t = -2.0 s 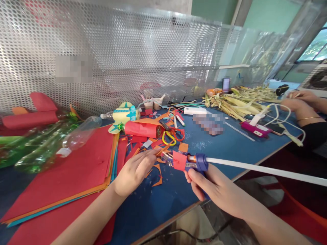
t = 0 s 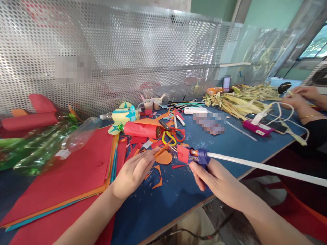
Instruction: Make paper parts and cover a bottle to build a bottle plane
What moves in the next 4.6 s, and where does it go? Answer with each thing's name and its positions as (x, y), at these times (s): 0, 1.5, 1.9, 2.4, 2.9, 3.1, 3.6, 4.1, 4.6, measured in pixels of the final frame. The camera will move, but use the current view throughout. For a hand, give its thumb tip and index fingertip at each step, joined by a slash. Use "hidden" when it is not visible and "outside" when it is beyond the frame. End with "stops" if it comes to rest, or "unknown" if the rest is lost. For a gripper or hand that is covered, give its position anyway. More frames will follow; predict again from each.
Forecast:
blue hot glue gun: (193, 157) (195, 151) (200, 144) (196, 147) hidden hidden hidden hidden hidden
rounded orange paper piece: (161, 150) (162, 145) (158, 141) (151, 135) (150, 135) (154, 137) stops
left hand: (153, 161)/(157, 160) (152, 160)/(155, 160) (150, 155)/(149, 152) (149, 149)/(141, 147) (149, 148)/(140, 147) (153, 150)/(143, 149) (151, 155)/(152, 152) (152, 157)/(152, 155) (156, 151)/(150, 155)
right hand: (190, 162)/(200, 183) (190, 157)/(201, 178) (199, 151)/(201, 149) (197, 142)/(199, 137) (164, 147)/(164, 139) (167, 149)/(167, 144) (168, 147)/(168, 145) (167, 148)/(169, 148) (167, 148)/(171, 146)

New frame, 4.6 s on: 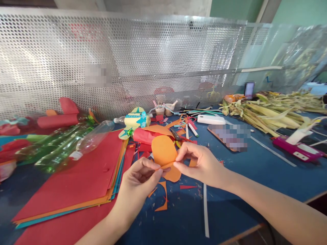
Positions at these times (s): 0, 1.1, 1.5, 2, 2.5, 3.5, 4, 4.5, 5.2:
rounded orange paper piece: (164, 151) (162, 149) (159, 146) (162, 148) (164, 151) (165, 172) (167, 174) (160, 171) (157, 170)
left hand: (163, 169)/(157, 172) (160, 166)/(151, 165) (158, 159)/(150, 155) (166, 167)/(163, 157) (160, 167)/(153, 148) (161, 160)/(161, 165) (158, 158)/(158, 156) (157, 157)/(154, 157) (152, 156)/(151, 154)
right hand: (176, 165)/(181, 164) (176, 162)/(175, 158) (175, 160)/(171, 153) (174, 161)/(175, 162) (173, 162)/(172, 160) (172, 160)/(173, 161) (172, 157)/(174, 161) (171, 161)/(171, 159) (171, 167)/(169, 163)

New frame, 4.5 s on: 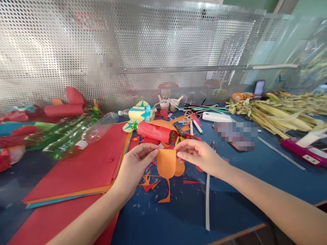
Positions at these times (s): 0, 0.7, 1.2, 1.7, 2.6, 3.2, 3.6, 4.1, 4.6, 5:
rounded orange paper piece: (166, 163) (163, 163) (139, 159) (130, 155) (127, 155) stops
rounded orange paper piece: (179, 167) (179, 167) (171, 165) (171, 165) (174, 166) (175, 167) (177, 168) (177, 175) (177, 170) (174, 167)
left hand: (162, 150)/(158, 150) (157, 149)/(156, 147) (138, 146)/(139, 146) (126, 143)/(131, 141) (162, 161)/(163, 166) (165, 164)/(168, 165) (165, 163)/(168, 164) (168, 161)/(168, 158) (170, 165)/(169, 157) (167, 162)/(169, 159)
right hand: (176, 155)/(176, 153) (175, 161)/(174, 157) (178, 169)/(174, 158) (179, 172)/(171, 165) (181, 170)/(170, 162) (181, 171)/(171, 163) (177, 162)/(175, 151) (175, 162)/(182, 159) (177, 157)/(178, 155) (178, 158)/(178, 157)

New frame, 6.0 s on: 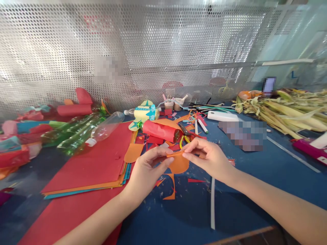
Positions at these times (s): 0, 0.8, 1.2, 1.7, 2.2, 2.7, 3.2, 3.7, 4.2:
blue hot glue gun: (217, 152) (217, 152) (225, 165) hidden hidden hidden hidden (263, 220) (261, 210)
left hand: (172, 160)/(172, 156) (164, 170)/(176, 166) (165, 172)/(177, 169) (166, 176)/(180, 172) (170, 181)/(176, 179) (173, 184)/(176, 181) (174, 182)/(177, 177) (172, 184)/(176, 179) (175, 186)/(177, 184)
right hand: (184, 155)/(189, 156) (219, 162)/(220, 154) (225, 167)/(222, 160) (240, 203)/(228, 204) (236, 224)/(223, 223) (228, 227)/(215, 212) (225, 233)/(210, 205) (231, 223)/(223, 213) (234, 213)/(234, 224)

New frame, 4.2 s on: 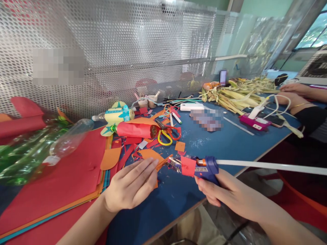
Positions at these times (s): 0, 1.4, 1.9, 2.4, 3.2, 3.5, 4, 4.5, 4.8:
blue hot glue gun: (197, 168) (190, 164) (189, 163) (190, 163) (218, 137) (202, 146) hidden hidden hidden
rounded orange paper piece: (155, 158) (158, 163) (158, 162) (158, 162) (160, 161) (156, 153) (150, 151) stops
left hand: (153, 177)/(155, 175) (160, 175)/(163, 177) (160, 175)/(163, 177) (159, 175)/(162, 178) (156, 170)/(160, 172) (148, 161)/(149, 161) (141, 165)/(143, 165) (143, 166)/(146, 164) (143, 167)/(146, 165)
right hand: (199, 181)/(203, 190) (190, 173)/(193, 175) (188, 173)/(193, 178) (188, 173)/(196, 178) (211, 149)/(212, 147) (205, 152)/(203, 143) (164, 158)/(154, 143) (163, 156)/(161, 147) (164, 153)/(165, 146)

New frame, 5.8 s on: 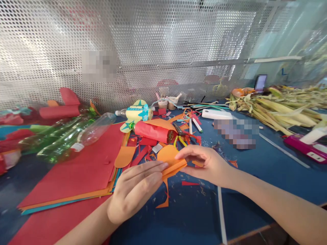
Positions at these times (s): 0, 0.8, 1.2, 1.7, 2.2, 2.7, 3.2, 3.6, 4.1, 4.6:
rounded orange paper piece: (171, 160) (171, 159) (171, 158) (171, 158) (171, 157) (169, 155) (170, 151) (170, 148) (167, 150) (164, 155)
left hand: (158, 180)/(163, 179) (158, 179)/(163, 178) (158, 178)/(164, 178) (157, 180)/(164, 178) (158, 177)/(164, 175) (163, 175)/(168, 175) (164, 167)/(161, 170) (167, 165)/(162, 168) (166, 163)/(154, 161) (172, 166)/(169, 159)
right hand: (182, 172)/(178, 162) (183, 173)/(181, 165) (182, 173)/(183, 168) (183, 172)/(182, 165) (182, 170)/(179, 166) (182, 170)/(181, 166) (181, 164)/(181, 163) (181, 164)/(181, 162) (180, 160)/(181, 159) (178, 165)/(180, 166)

